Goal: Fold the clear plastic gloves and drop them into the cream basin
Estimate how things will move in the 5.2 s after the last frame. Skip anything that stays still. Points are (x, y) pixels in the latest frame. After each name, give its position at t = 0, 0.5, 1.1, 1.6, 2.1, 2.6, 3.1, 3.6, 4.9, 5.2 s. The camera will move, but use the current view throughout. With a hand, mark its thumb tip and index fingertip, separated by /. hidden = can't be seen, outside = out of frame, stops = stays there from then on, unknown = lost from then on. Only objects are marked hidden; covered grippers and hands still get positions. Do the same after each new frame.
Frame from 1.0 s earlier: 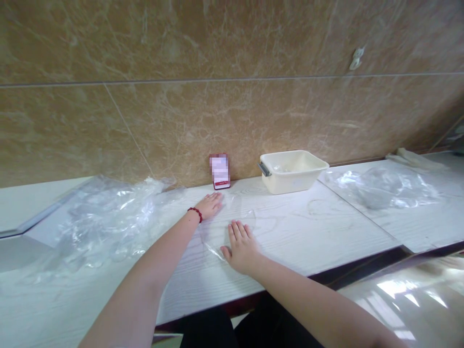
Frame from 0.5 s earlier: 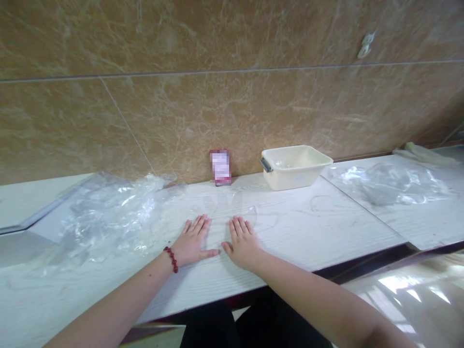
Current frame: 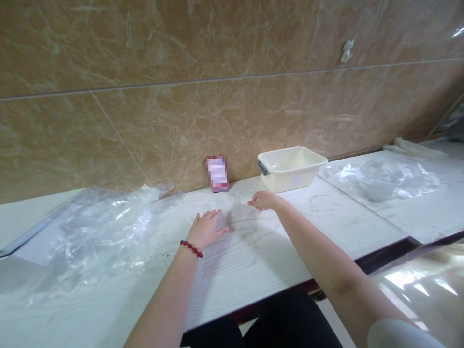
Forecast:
left hand: (227, 228)/(222, 211) (245, 245)/(244, 226) (229, 220)/(231, 213) (231, 219)/(234, 215) (230, 217)/(234, 218) (232, 227)/(232, 225) (230, 229)/(232, 223) (229, 229)/(232, 224) (216, 228)/(212, 219) (190, 220)/(182, 220)
right hand: (249, 204)/(255, 208) (257, 215)/(262, 216) (245, 212)/(250, 215) (237, 218)/(240, 219) (236, 223)/(236, 224) (251, 226)/(246, 221) (251, 235)/(243, 224) (252, 239)/(241, 222) stops

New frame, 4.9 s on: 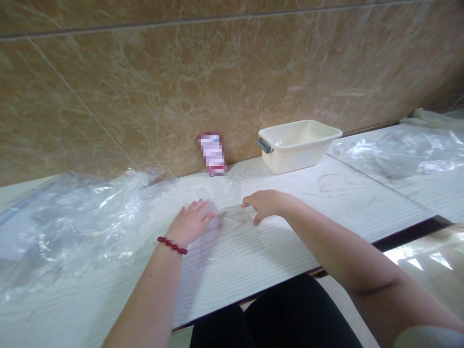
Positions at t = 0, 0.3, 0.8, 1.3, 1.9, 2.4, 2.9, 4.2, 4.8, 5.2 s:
clear plastic glove: (225, 214) (220, 215) (217, 216) (217, 216) (214, 218) (213, 219) (214, 219) (215, 219) (217, 215) (215, 219)
left hand: (212, 213)/(208, 204) (183, 206)/(175, 206) (190, 199)/(190, 198) (205, 202)/(198, 191) (193, 205)/(196, 204) (201, 220)/(202, 209) (201, 214)/(203, 205) (201, 216)/(203, 207) (197, 209)/(198, 198) (191, 199)/(193, 191)
right hand: (257, 226)/(243, 207) (257, 226)/(243, 206) (257, 226)/(243, 207) (234, 201)/(230, 191) (219, 212)/(212, 212) (228, 208)/(217, 209) (231, 207)/(218, 208) (228, 202)/(221, 201) (229, 199)/(222, 196) (242, 246)/(238, 240)

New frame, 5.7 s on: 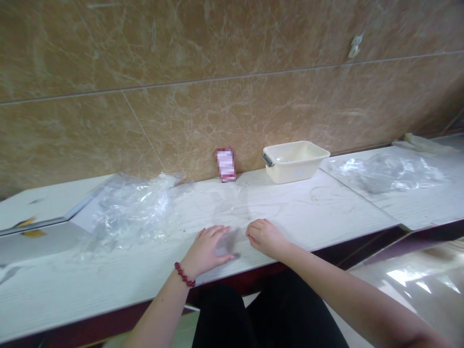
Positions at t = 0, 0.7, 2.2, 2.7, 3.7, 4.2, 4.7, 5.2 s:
left hand: (233, 257)/(231, 229) (223, 262)/(231, 258) (219, 227)/(215, 225) (220, 224)/(212, 217) (215, 244)/(208, 234) (210, 231)/(206, 224) (216, 227)/(214, 219) (213, 229)/(212, 216)
right hand: (252, 237)/(248, 237) (261, 253)/(248, 234) (250, 220)/(249, 218) (250, 221)/(250, 209) (249, 221)/(248, 210) stops

